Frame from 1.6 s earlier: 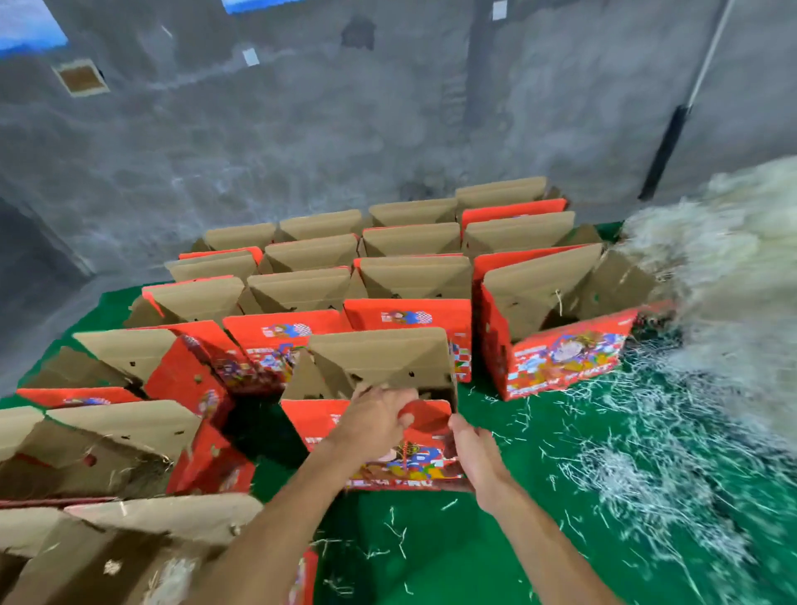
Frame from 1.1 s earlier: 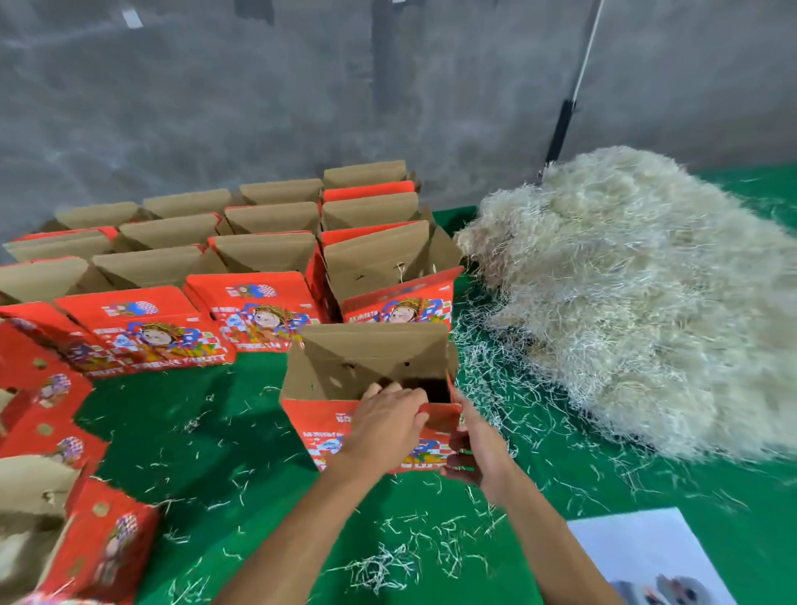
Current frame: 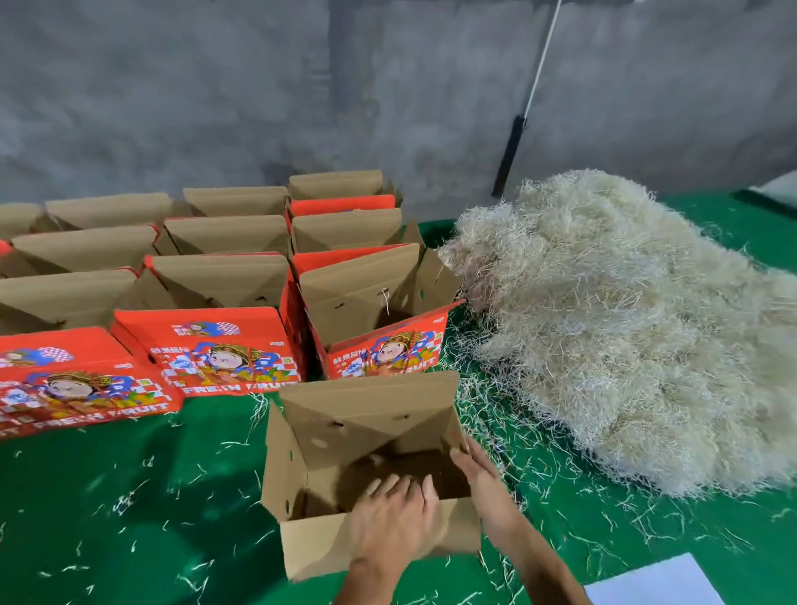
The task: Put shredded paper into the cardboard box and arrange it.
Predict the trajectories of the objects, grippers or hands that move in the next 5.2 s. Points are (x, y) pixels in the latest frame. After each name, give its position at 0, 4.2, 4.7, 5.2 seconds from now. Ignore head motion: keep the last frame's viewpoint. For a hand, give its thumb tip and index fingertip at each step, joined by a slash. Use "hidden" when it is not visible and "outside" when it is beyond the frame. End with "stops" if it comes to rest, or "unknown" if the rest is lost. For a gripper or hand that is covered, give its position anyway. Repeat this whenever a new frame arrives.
red printed cardboard fruit box: (371, 472) (391, 472) stops
bunch of pale shredded paper: hidden (373, 408) (365, 419) (370, 424)
left hand: (424, 484)/(411, 511) (341, 437)/(348, 448) (362, 413)/(346, 412) (323, 434)/(349, 439)

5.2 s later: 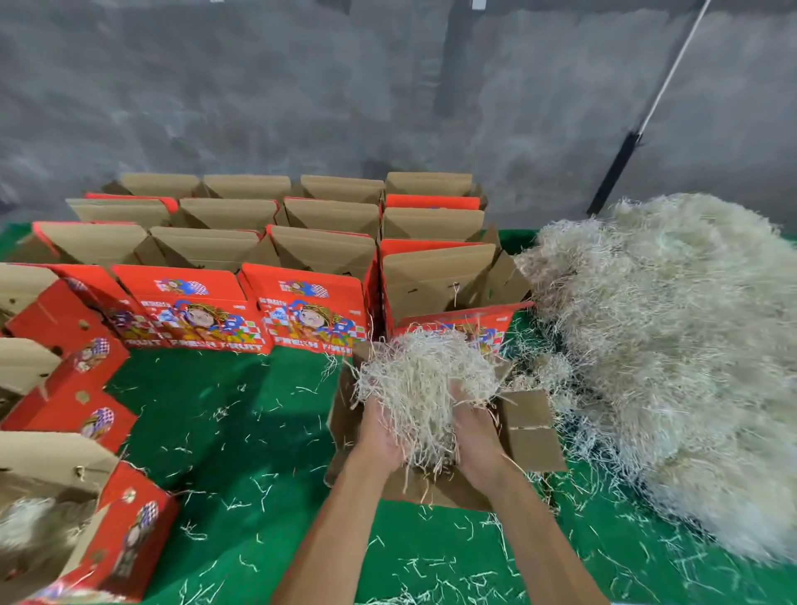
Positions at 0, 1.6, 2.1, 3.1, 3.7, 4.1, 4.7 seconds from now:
bunch of pale shredded paper: (423, 389) (432, 412) (428, 423) (413, 448) (415, 455) (421, 455) (427, 461)
left hand: (383, 388)/(402, 401) (382, 408)/(380, 401) (407, 429)/(433, 402) (371, 448)/(378, 431) (362, 461)/(373, 446) (380, 459)/(391, 450) (413, 448)/(417, 442)
right hand: (453, 384)/(448, 386) (473, 418)/(479, 417) (453, 427)/(453, 414) (427, 445)/(419, 435) (457, 447)/(458, 447) (445, 479)/(446, 448) (462, 460)/(467, 464)

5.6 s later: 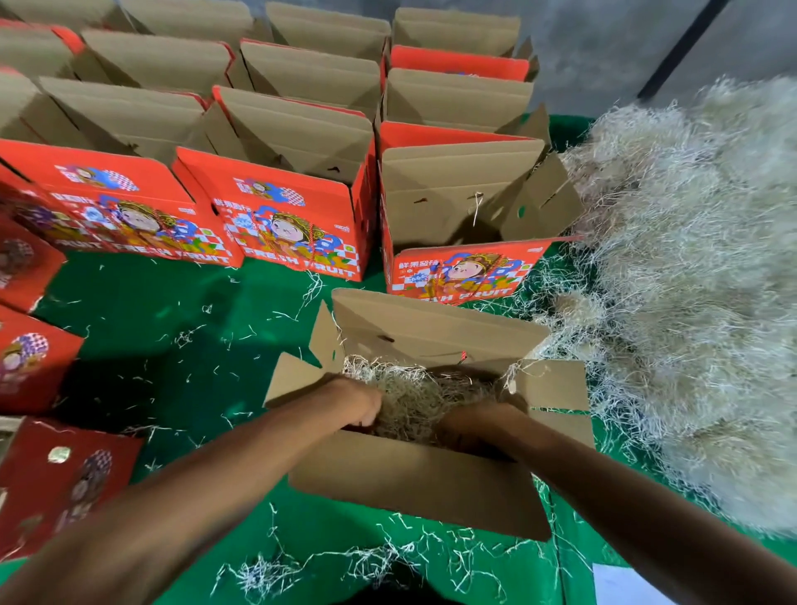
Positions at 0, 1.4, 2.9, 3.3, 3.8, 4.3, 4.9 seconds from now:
bunch of pale shredded paper: (413, 403) (386, 417) (383, 416) (387, 418) (397, 414) (384, 419) (390, 426)
left hand: (351, 411)/(366, 389) (341, 418)/(348, 408) (354, 412)/(366, 398) (353, 410)/(356, 405) (343, 432)/(363, 417) (344, 408)/(369, 378) (343, 423)/(347, 419)
right hand: (447, 443)/(449, 450) (402, 417)/(395, 382) (431, 415)/(436, 416) (443, 422)/(443, 419) (400, 455)/(416, 425) (415, 449)/(404, 399) (452, 425)/(451, 418)

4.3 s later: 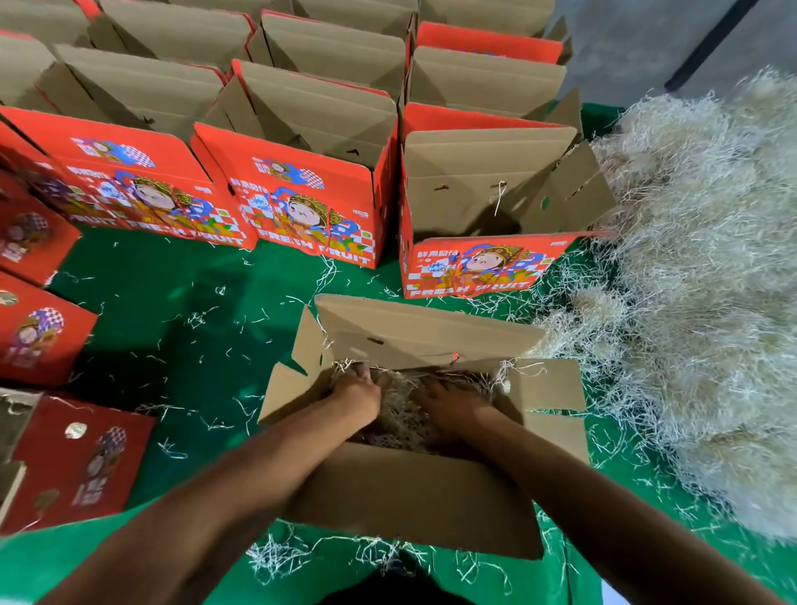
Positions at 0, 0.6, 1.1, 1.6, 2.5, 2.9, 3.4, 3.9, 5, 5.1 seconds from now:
red printed cardboard fruit box: (418, 422) (418, 422) (418, 422) (418, 422) (432, 426) (433, 430) (424, 431) (392, 406) (397, 414) (398, 412)
bunch of pale shredded paper: (401, 412) (408, 413) (406, 415) (398, 417) (418, 450) stops
left hand: (356, 397)/(381, 367) (355, 411)/(358, 408) (367, 408)/(368, 401) (359, 407)/(372, 385) (501, 374)/(511, 347) (574, 489)/(541, 466) (559, 551)/(547, 497) (505, 485)/(477, 500) (420, 413)/(429, 423) (400, 436)/(401, 435)
right hand: (426, 441)/(416, 390) (464, 419)/(463, 412) (442, 411)/(440, 412) (414, 423)/(400, 393) (519, 362)/(513, 355) (563, 392)/(559, 392) (542, 391)/(536, 363) (509, 371)/(501, 362) (517, 363)/(515, 368) (544, 344)/(543, 360)

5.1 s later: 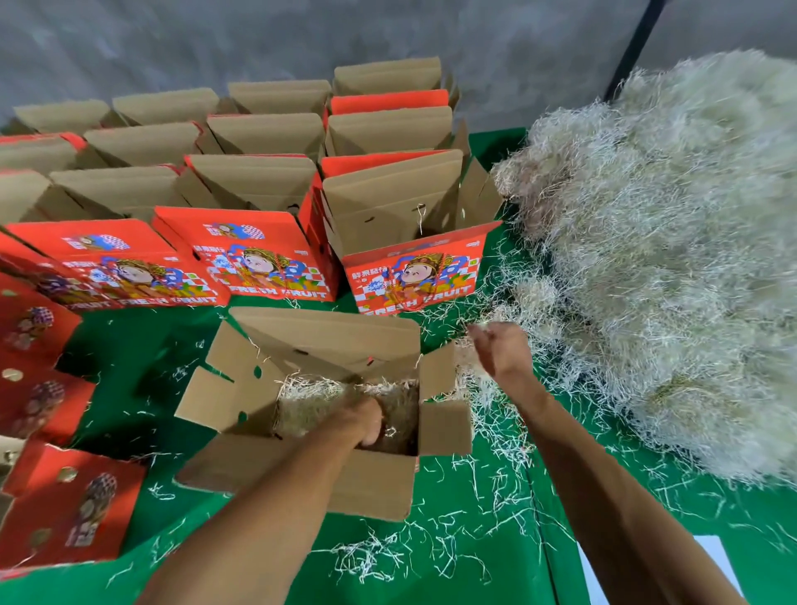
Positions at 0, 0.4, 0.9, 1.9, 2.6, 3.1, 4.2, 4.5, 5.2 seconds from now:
red printed cardboard fruit box: (324, 408) (324, 408) (324, 408) (330, 392) (336, 389) (331, 393) (284, 397) (216, 387) (81, 385)
left hand: (361, 438)/(363, 438) (399, 386)/(389, 383) (401, 397)/(395, 410) (418, 356)/(414, 361) (471, 287)/(470, 259) (377, 416)/(374, 420) (371, 383)/(369, 389) (305, 381)/(287, 407) (148, 434)/(167, 412)
right hand: (471, 329)/(474, 344) (484, 349)/(481, 327) (472, 362)/(470, 358) (436, 351)/(437, 365) (448, 353)/(431, 357) (426, 402)/(415, 396) (373, 433)/(366, 420) (295, 436)/(314, 396) (194, 340)/(204, 328)

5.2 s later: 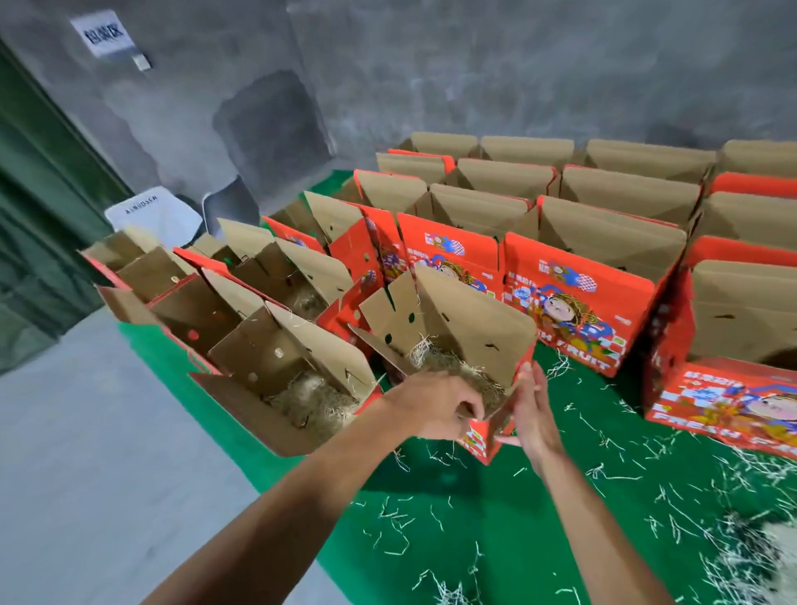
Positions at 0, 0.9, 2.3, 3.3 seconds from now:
red printed cardboard fruit box: (446, 362) (352, 326) (307, 293) (307, 293)
red printed cardboard fruit box: (324, 243) (324, 243) (324, 243) (396, 287)
left hand: (465, 425)/(481, 415) (374, 354)/(384, 366) (340, 253)/(345, 261) (435, 267)/(426, 256)
right hand: (528, 366)/(526, 355) (421, 327)/(426, 322) (368, 270)/(364, 270) (471, 264)/(467, 267)

